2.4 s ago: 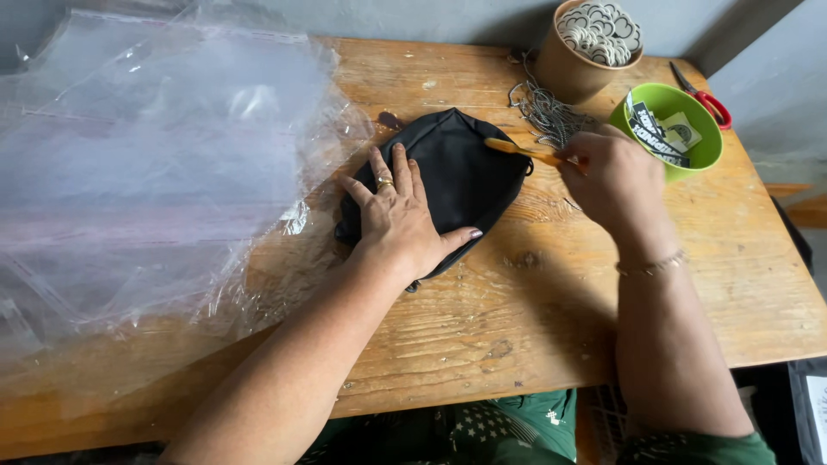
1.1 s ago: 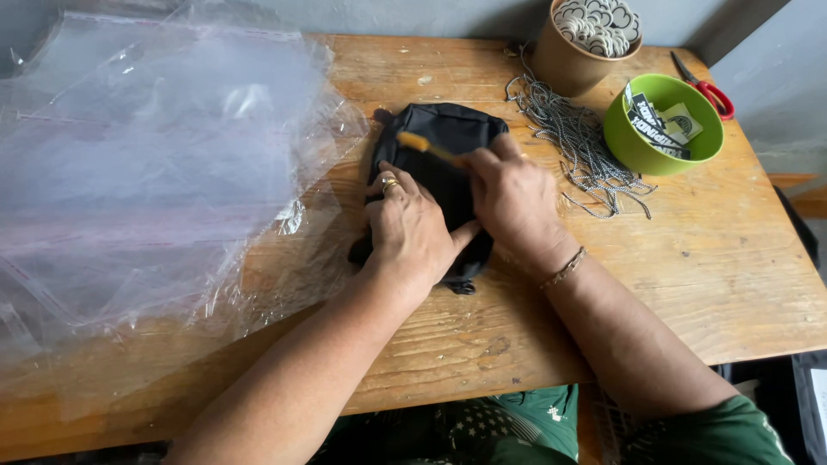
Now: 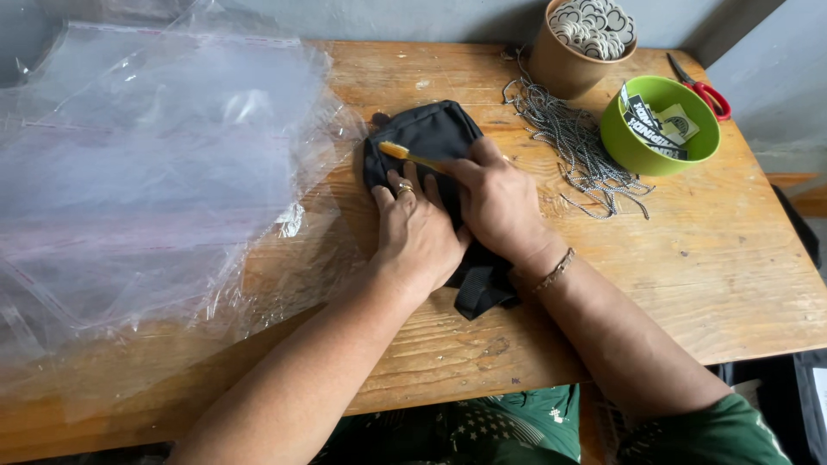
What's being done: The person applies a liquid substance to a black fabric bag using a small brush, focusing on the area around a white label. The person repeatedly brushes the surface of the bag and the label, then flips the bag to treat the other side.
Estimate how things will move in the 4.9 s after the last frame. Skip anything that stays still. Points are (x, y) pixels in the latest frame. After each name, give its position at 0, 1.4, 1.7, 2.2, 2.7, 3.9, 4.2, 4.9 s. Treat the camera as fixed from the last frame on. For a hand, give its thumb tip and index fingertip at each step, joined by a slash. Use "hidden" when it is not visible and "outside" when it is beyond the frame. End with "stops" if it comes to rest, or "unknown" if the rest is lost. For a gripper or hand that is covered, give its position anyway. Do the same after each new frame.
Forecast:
black fabric bag: (442, 200) (430, 212) (430, 213) (426, 217) (425, 218) (430, 213) stops
orange toothbrush: (429, 164) (510, 202) (457, 152) (469, 150) (476, 153) (465, 152) (489, 216) (474, 208)
left hand: (472, 224)/(426, 177) (451, 248)/(416, 163) (451, 252)/(413, 168) (442, 262)/(416, 168) (440, 264)/(417, 170) (475, 241)/(416, 160) (449, 164)/(413, 151) (444, 161)/(413, 152)
right hand: (460, 181)/(440, 167) (554, 199)/(534, 192) (484, 170)/(473, 157) (502, 162)/(494, 150) (509, 164)/(499, 151) (498, 165)/(493, 153) (525, 212)/(510, 204) (496, 209)/(490, 202)

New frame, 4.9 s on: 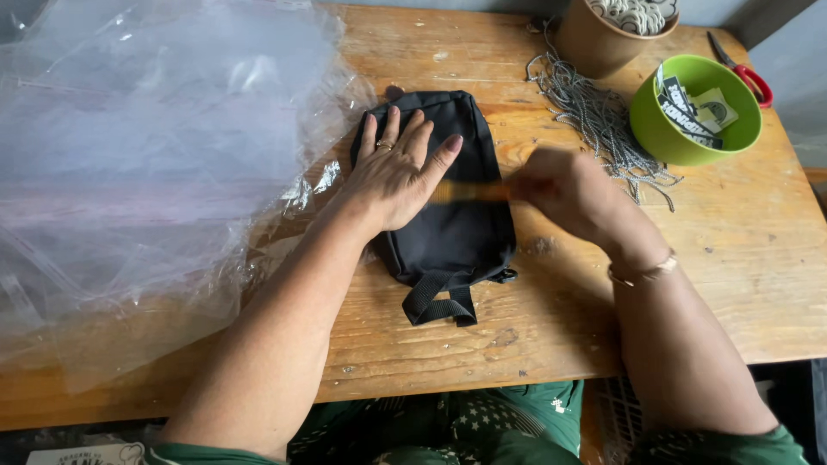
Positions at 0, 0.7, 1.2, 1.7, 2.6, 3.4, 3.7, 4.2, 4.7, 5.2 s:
black fabric bag: (441, 189) (440, 190) (437, 192) (438, 192) (448, 172) (457, 171) stops
orange toothbrush: (488, 191) (464, 208) (478, 194) (549, 99) (538, 141) (446, 164) (502, 146) (466, 143) (432, 155) (466, 147)
left hand: (461, 138)/(427, 128) (454, 126)/(432, 126) (453, 125)/(439, 129) (475, 165)/(433, 120) (477, 261)/(480, 225) (503, 227)/(464, 170) stops
right hand: (513, 193)/(506, 185) (492, 212)/(475, 204) (489, 197)/(476, 188) (583, 130)/(570, 108) (562, 158)/(564, 150) (475, 172)/(465, 163) (530, 152)/(527, 139) (490, 145)/(486, 129) (457, 157)/(446, 143) (491, 155)/(484, 141)

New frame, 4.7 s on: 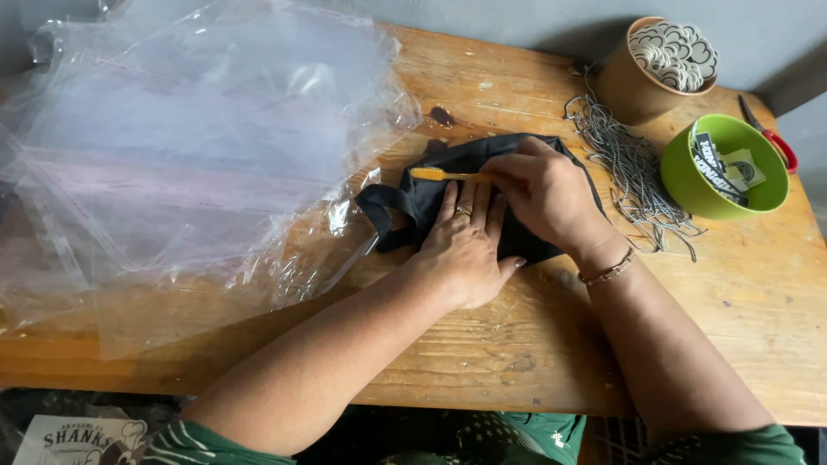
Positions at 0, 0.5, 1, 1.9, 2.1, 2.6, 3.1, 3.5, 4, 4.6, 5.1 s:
black fabric bag: (499, 198) (497, 198) (495, 198) (498, 199) (492, 200) (508, 212) (495, 206) (486, 199) (476, 204) (481, 208) (486, 205)
orange toothbrush: (468, 177) (501, 173) (521, 162) (553, 164) (506, 164) (540, 160) (493, 177) (499, 166) (535, 132) (525, 136) (553, 124)
left hand: (526, 256)/(498, 198) (526, 259)/(498, 195) (451, 176)/(423, 160) (435, 167)/(434, 135) (458, 175)/(445, 137) (470, 202)/(453, 146) (457, 203)/(422, 173) (485, 237)/(461, 187) (488, 242)/(461, 192) (496, 243)/(470, 190) (497, 246)/(472, 193)
right hand: (492, 182)/(483, 167) (525, 185)/(520, 171) (547, 171)/(548, 162) (569, 175)/(573, 164) (522, 171)/(524, 160) (559, 166)/(562, 152) (515, 185)/(515, 179) (518, 185)/(505, 173) (551, 146)/(540, 136) (539, 146)/(526, 144) (560, 140)/(552, 128)

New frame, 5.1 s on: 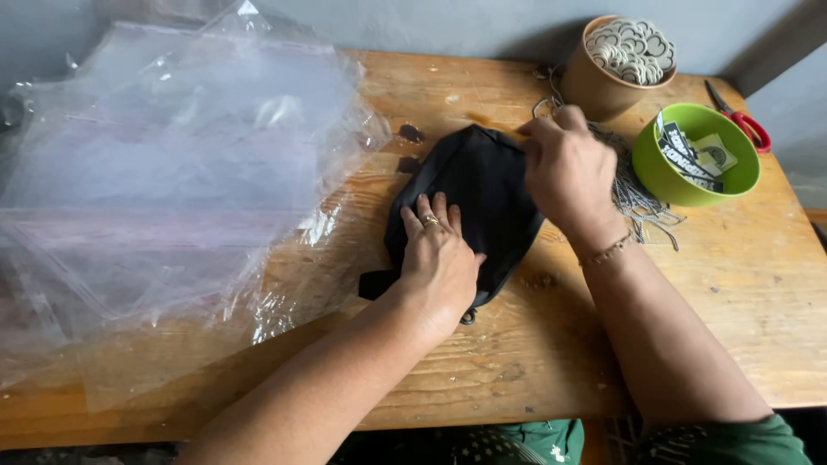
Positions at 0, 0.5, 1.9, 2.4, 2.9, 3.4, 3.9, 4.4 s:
black fabric bag: (465, 217) (463, 211) (460, 207) (461, 205) (462, 203) (454, 199) (450, 195) (445, 190)
orange toothbrush: (519, 132) (532, 129) (518, 161) (522, 163) (517, 249) (526, 210) (540, 166) (550, 157)
left hand: (481, 256)/(451, 207) (473, 227)/(446, 205) (465, 184)/(445, 164) (468, 185)/(446, 166) (464, 193)/(440, 164) (470, 224)/(441, 185) (474, 255)/(429, 184) (468, 254)/(429, 187)
right hand: (528, 146)/(520, 136) (551, 146)/(548, 130) (534, 169)/(529, 158) (537, 170)/(534, 158) (535, 244)/(524, 240) (546, 209)/(539, 202) (559, 177)/(555, 165) (562, 165)/(562, 157)

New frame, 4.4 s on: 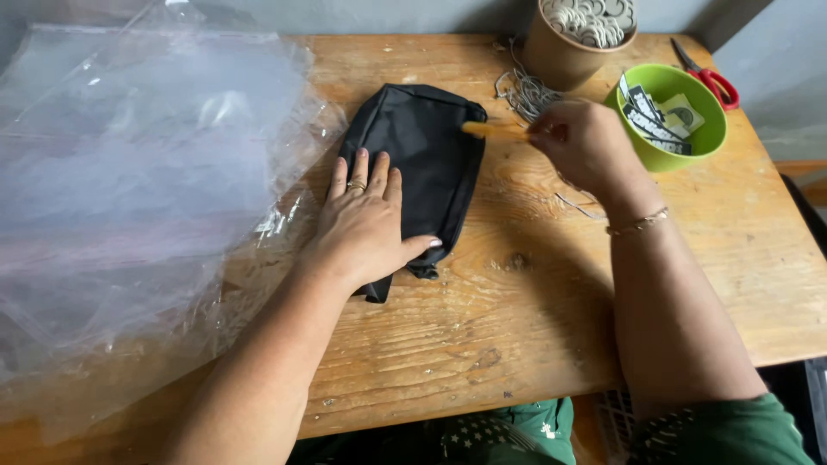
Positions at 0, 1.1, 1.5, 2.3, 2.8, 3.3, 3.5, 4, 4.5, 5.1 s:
black fabric bag: (407, 177) (412, 190) (415, 192) (424, 188) (430, 183) (433, 184) (426, 183) (436, 183) (433, 190) (426, 183)
orange toothbrush: (514, 133) (487, 146) (475, 152) (462, 146) (477, 134) (489, 132) (438, 154) (529, 107) (507, 126) (550, 107)
left hand: (436, 242)/(392, 175) (428, 275)/(404, 177) (451, 247)/(391, 163) (458, 233)/(448, 220) (456, 228)/(452, 210) (448, 227)/(450, 211) (448, 228)/(449, 214) (447, 234)/(446, 216) (457, 229)/(402, 163) (450, 221)/(389, 163)
right hand: (527, 140)/(527, 132) (505, 152)/(505, 141) (491, 161)/(497, 150) (485, 146)/(480, 143) (502, 136)/(495, 128) (511, 142)/(508, 130) (463, 160)/(452, 151) (549, 124)/(546, 110) (519, 134)/(522, 123) (567, 120)/(569, 111)

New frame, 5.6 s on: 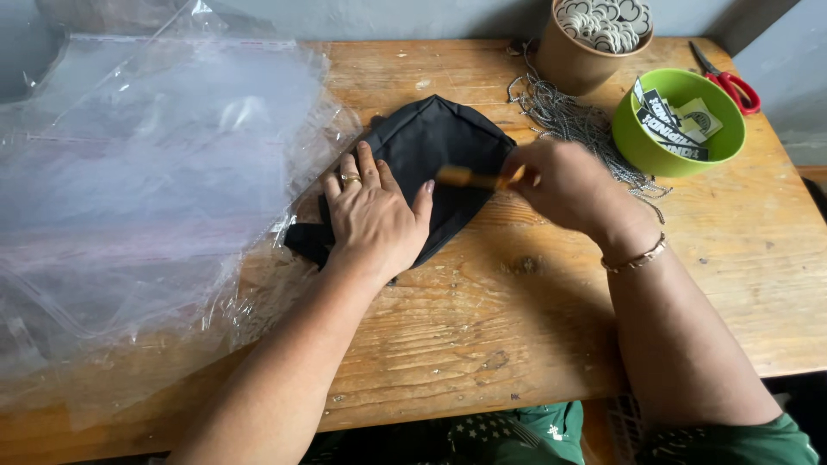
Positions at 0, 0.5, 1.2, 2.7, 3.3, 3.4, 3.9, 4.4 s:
black fabric bag: (416, 185) (424, 175) (425, 177) (460, 206) (452, 205) (452, 204) (435, 201) (423, 205)
orange toothbrush: (488, 181) (489, 201) (510, 143) (502, 124) (440, 162) (445, 154) (519, 121) (531, 199)
left hand: (430, 183)/(376, 164) (415, 199)/(381, 165) (414, 203)/(382, 165) (447, 213)/(415, 177) (461, 216)/(415, 180) (458, 215)/(414, 180) (431, 206)/(378, 178) (456, 218)/(407, 159)
right hand: (508, 182)/(499, 175) (520, 201)/(503, 191) (530, 152)/(528, 143) (525, 142)/(519, 129) (471, 175)/(458, 166) (474, 170)/(457, 164) (539, 139)/(533, 125) (565, 197)/(553, 194)

